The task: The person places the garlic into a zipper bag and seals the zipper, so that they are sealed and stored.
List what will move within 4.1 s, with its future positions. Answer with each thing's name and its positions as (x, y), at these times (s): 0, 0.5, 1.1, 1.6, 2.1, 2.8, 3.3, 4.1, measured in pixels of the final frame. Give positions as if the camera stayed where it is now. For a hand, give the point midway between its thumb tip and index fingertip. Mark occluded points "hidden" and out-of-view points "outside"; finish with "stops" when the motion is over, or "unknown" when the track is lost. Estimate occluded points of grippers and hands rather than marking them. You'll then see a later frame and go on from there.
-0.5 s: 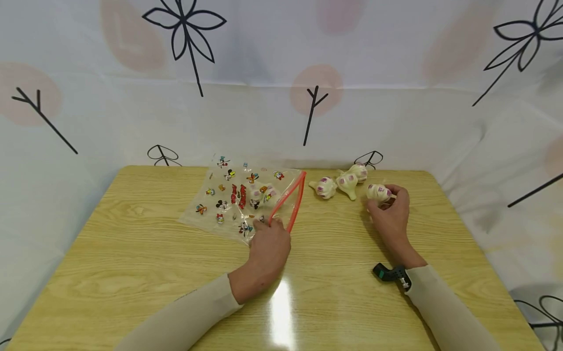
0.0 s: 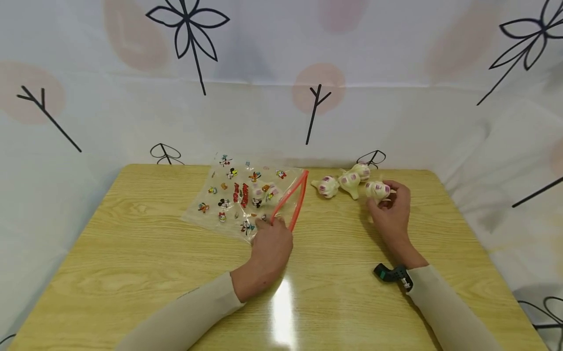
white and purple garlic bulb: (378, 190) (363, 194) (346, 199) (331, 201) (312, 204) (293, 201) (278, 201) (272, 192)
right hand: (386, 191) (371, 194) (354, 200) (341, 200) (323, 203) (304, 202) (291, 200) (286, 190)

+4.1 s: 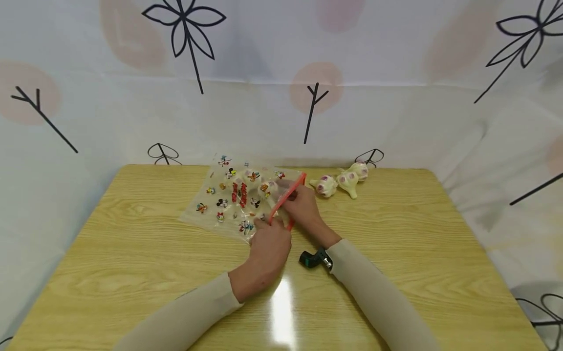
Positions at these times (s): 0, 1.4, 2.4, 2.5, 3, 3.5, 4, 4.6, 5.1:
white and purple garlic bulb: (359, 171) (359, 171) hidden hidden (360, 170) (359, 171) (367, 169) stops
right hand: (285, 190) (306, 192) (346, 166) (349, 165) (370, 162) (371, 170) (377, 169) stops

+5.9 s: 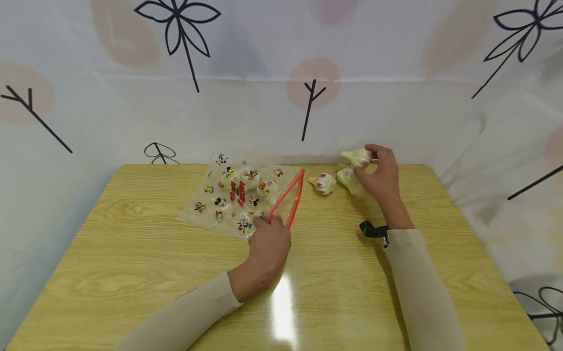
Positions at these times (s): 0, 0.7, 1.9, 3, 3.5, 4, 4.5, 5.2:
white and purple garlic bulb: (360, 157) (345, 162) (311, 189) (294, 196) (288, 196) (278, 196) (275, 192) (273, 189)
right hand: (370, 157) (354, 163) (319, 190) (301, 200) (296, 200) (290, 201) (288, 200) (294, 199)

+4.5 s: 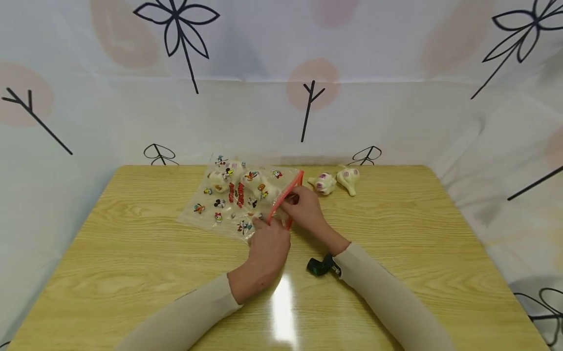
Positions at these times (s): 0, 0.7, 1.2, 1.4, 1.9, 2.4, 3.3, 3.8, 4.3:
right hand: (287, 201) (293, 200) (302, 197) (305, 194) (330, 175) (346, 168) (358, 167) (358, 172) (357, 174)

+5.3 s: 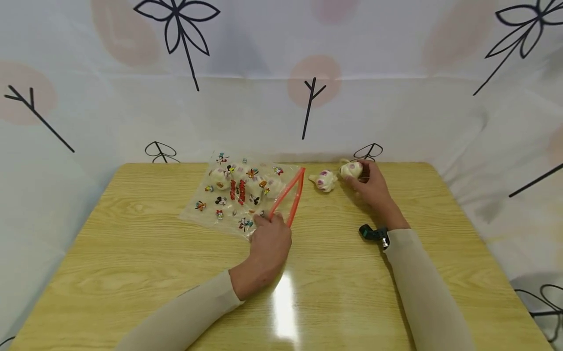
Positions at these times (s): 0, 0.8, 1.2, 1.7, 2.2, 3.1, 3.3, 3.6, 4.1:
white and purple garlic bulb: (351, 170) (344, 167) (336, 178) (321, 187) (304, 198) (291, 194) (288, 194) (282, 192) (275, 187)
right hand: (362, 169) (354, 166) (345, 177) (329, 188) (313, 197) (300, 195) (297, 196) (296, 196) (293, 192)

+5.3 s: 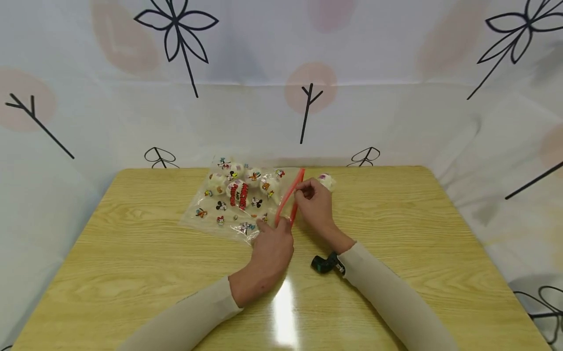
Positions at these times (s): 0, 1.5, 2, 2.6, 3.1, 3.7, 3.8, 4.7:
white and purple garlic bulb: (325, 181) (324, 183) (325, 182) (325, 181) (323, 182) (319, 189) (319, 188) (309, 195)
right hand: (304, 191) (328, 174) (330, 182) (330, 183) (331, 184) (328, 190) (327, 191) (317, 196)

